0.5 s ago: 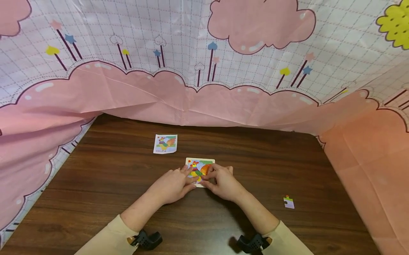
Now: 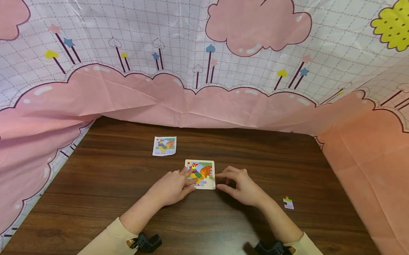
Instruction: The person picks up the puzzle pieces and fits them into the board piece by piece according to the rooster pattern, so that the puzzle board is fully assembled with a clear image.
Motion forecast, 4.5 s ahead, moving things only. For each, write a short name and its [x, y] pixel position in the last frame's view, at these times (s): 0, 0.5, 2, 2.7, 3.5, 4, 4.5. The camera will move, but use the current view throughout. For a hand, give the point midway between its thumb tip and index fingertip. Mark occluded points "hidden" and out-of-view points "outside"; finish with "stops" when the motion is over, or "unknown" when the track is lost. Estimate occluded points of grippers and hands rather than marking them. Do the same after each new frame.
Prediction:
lavender and green jigsaw piece: [288, 203] hidden [287, 203] [274, 195] [248, 185] [233, 183] [221, 183]
right hand: [219, 182] [244, 183] [290, 204] [276, 196] [251, 185] [236, 183] [225, 183]

